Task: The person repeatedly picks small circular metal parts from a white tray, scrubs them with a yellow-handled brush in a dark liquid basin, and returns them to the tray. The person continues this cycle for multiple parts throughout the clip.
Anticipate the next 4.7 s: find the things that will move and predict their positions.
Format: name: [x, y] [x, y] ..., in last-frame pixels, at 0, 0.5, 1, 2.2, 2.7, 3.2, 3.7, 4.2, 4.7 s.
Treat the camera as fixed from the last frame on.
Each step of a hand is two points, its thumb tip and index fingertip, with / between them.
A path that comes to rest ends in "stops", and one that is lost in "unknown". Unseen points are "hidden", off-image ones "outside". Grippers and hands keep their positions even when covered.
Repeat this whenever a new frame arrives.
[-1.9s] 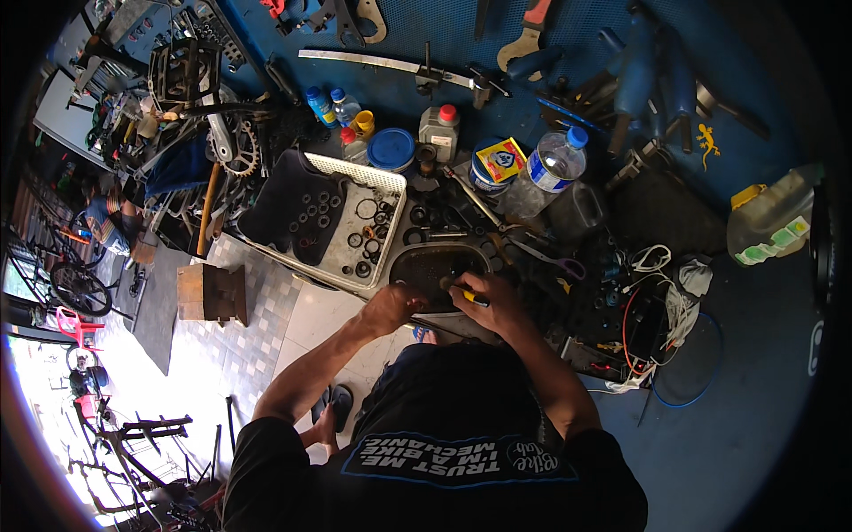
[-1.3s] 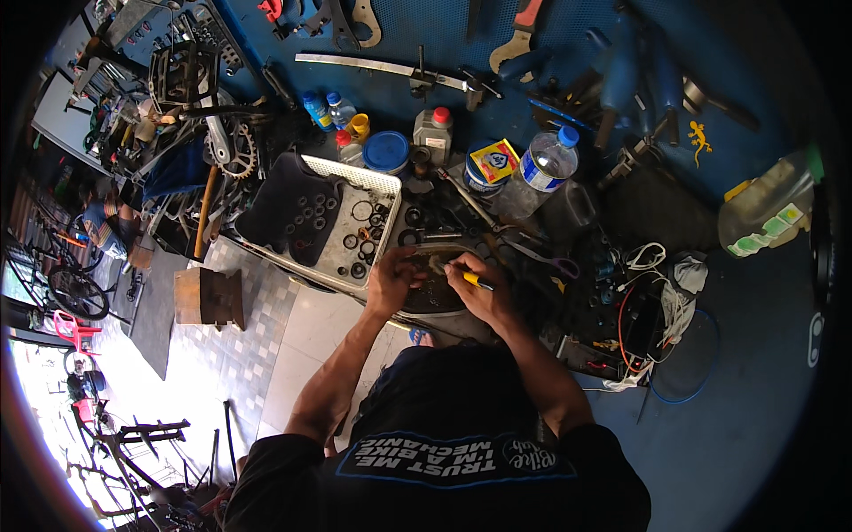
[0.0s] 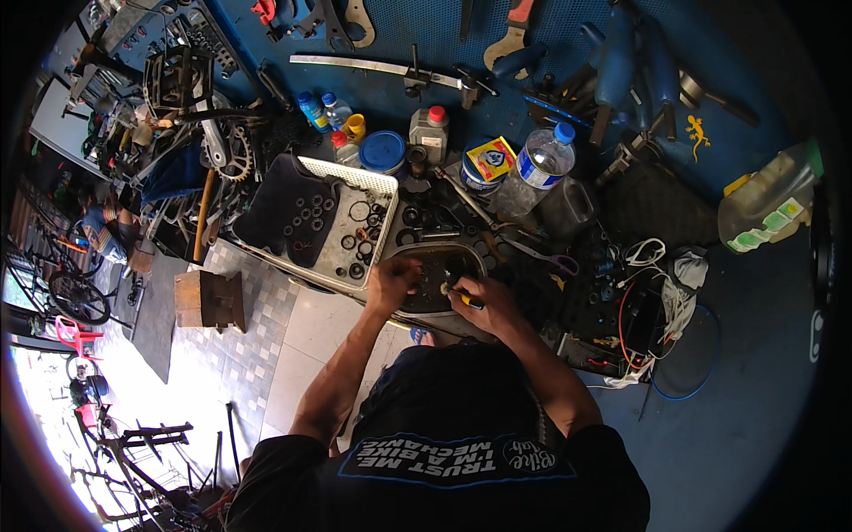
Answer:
yellow-handled brush: [463, 297] [457, 282] [458, 283] [461, 267] [456, 292] [460, 265] [454, 267] [475, 268] [455, 302]
right hand: [451, 297]/[456, 290] [444, 276]/[449, 275] [446, 278]/[447, 273] [438, 266]/[440, 262] [440, 292]/[447, 280] [437, 257]/[444, 258] [437, 260]/[444, 262] [457, 262]/[463, 268] [443, 299]/[450, 294]

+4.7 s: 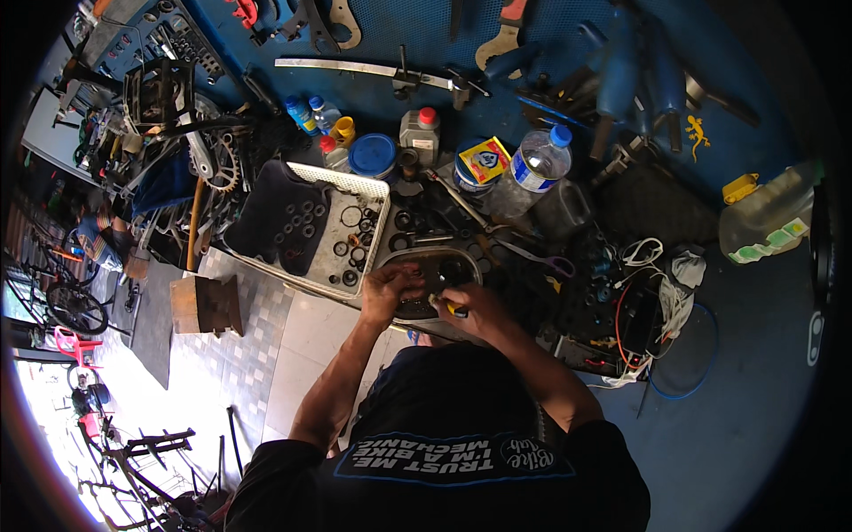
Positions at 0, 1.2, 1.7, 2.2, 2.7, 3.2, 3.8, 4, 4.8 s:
yellow-handled brush: [450, 306] [488, 285] [489, 279] [484, 272] [480, 275] [467, 291] [468, 302] [467, 281] [458, 278]
small metal bearing ring: [415, 273] [436, 261] [298, 230] hidden hidden hidden hidden hidden hidden
small metal bearing ring: hidden hidden hidden hidden hidden [409, 307] [404, 281] [410, 273] [414, 269]
left hand: [409, 273]/[412, 262] [438, 273]/[440, 262] [310, 237]/[310, 233] [369, 252]/[372, 241] [451, 321]/[440, 279] [414, 325]/[418, 311] [406, 283]/[408, 276] [406, 277]/[407, 264] [409, 269]/[411, 261]
right hand: [438, 303]/[445, 298] [472, 276]/[475, 283] [472, 273]/[477, 276] [468, 265]/[474, 269] [463, 267]/[469, 270] [451, 291]/[458, 286] [456, 302]/[467, 297] [448, 278]/[455, 283] [437, 278]/[440, 271]

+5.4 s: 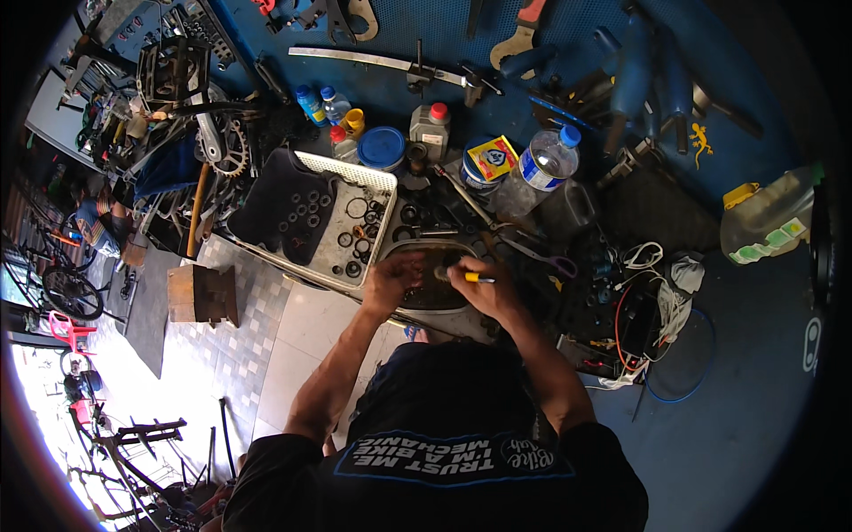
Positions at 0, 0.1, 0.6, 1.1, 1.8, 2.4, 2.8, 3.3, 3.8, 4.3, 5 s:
yellow-handled brush: [465, 275] [451, 273] [468, 268] [461, 281] [462, 263] [458, 275] [455, 292] [459, 265] [456, 287] [458, 264] [473, 267]
left hand: [412, 270]/[418, 255] [415, 268]/[419, 248] [413, 253]/[412, 235] [410, 261]/[418, 252] [410, 262]/[409, 243] [409, 264]/[416, 258] [410, 265]/[417, 251] [410, 263]/[406, 244] [409, 258]/[410, 246] [414, 263]/[412, 243] [411, 251]/[410, 238]
right hand: [446, 278]/[451, 276] [436, 264]/[443, 265] [444, 257]/[449, 269] [446, 275]/[456, 273] [439, 259]/[448, 260] [441, 275]/[442, 263] [443, 290]/[447, 282] [437, 260]/[447, 262] [444, 281]/[451, 277] [436, 258]/[444, 255] [452, 259]/[453, 265]

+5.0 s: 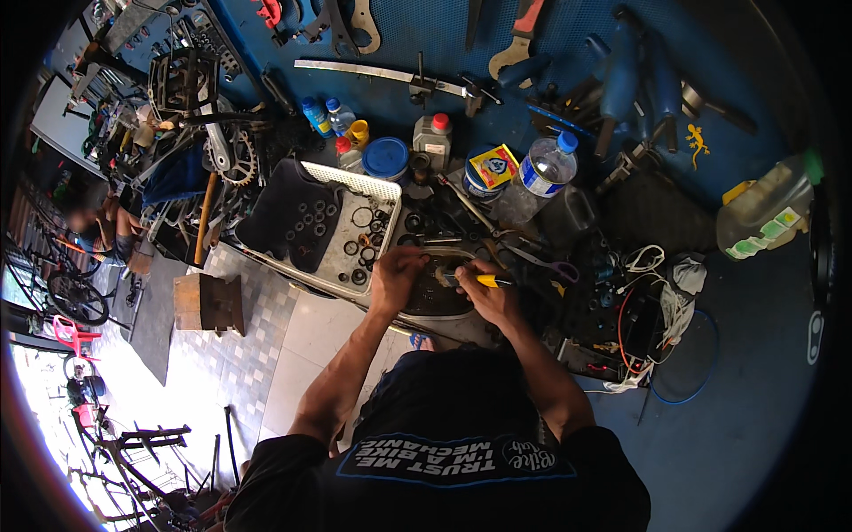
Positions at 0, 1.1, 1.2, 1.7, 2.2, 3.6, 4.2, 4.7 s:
yellow-handled brush: [478, 278] [481, 297] [490, 290] [501, 282] stops
small metal bearing ring: [422, 259] [311, 228] hidden hidden hidden hidden hidden hidden
left hand: [417, 263]/[416, 250] [331, 242]/[325, 235] [380, 263]/[372, 251] [445, 289]/[456, 271] [411, 289]/[415, 274] [446, 286]/[445, 274] stops
right hand: [457, 270]/[459, 277] [465, 294]/[469, 284] [473, 285]/[476, 277] [483, 274]/[485, 267] [484, 273]/[486, 265] [485, 274]/[487, 267] stops

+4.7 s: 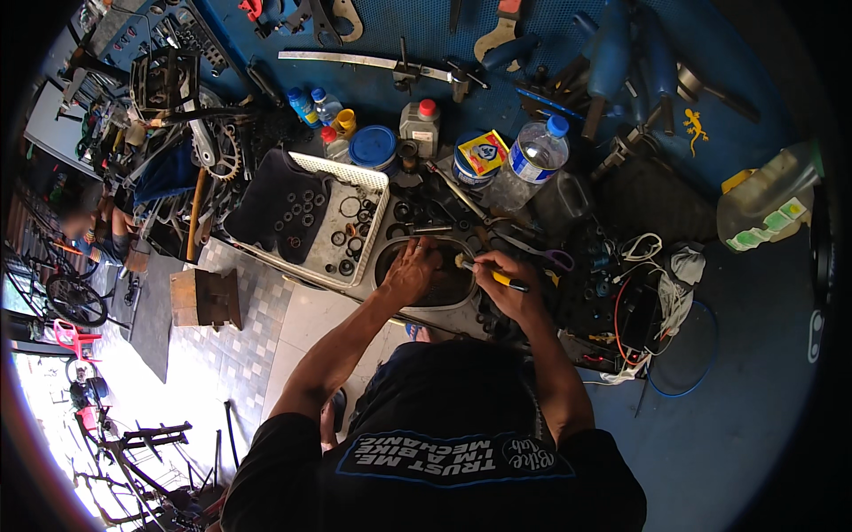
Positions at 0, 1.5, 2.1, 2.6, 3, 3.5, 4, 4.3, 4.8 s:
yellow-handled brush: [493, 274] [495, 276] [493, 277] [494, 277] [469, 300] stops
left hand: [441, 275]/[435, 263] [443, 273]/[438, 260] [444, 272]/[438, 260] [443, 272]/[435, 262] [437, 271]/[428, 262] [436, 269]/[428, 261] [437, 272]/[428, 265] [435, 278]/[430, 270] [422, 265]/[423, 258]
right hand: [474, 268]/[478, 261] [477, 271]/[479, 264] [475, 271]/[477, 264] [476, 272]/[478, 265] [459, 300]/[462, 285] stops

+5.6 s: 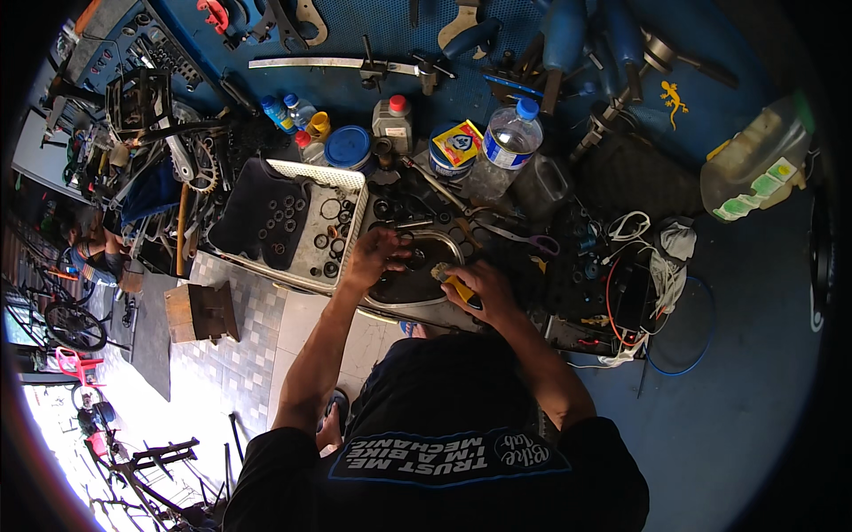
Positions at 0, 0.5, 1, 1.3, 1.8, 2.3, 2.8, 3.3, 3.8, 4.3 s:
yellow-handled brush: [458, 286] [459, 266] [451, 257] [467, 255] [469, 267] [469, 269] [469, 272] [470, 272] [463, 273] [456, 275]
left hand: [396, 239]/[397, 236] [397, 251]/[398, 245] [400, 248]/[400, 246] [398, 239]/[399, 232] [396, 258]/[401, 244] [412, 273]/[416, 239] [418, 265]/[414, 229] [422, 267]/[416, 247] [418, 257]/[413, 234] [412, 254]/[410, 237]
right hand: [445, 288]/[448, 273] [439, 266]/[445, 258] [432, 248]/[438, 248] [449, 250]/[456, 246] [452, 264]/[460, 259] [454, 269]/[460, 261] [455, 271]/[460, 263] [456, 273]/[461, 264] [452, 273]/[457, 264] [444, 276]/[451, 267]

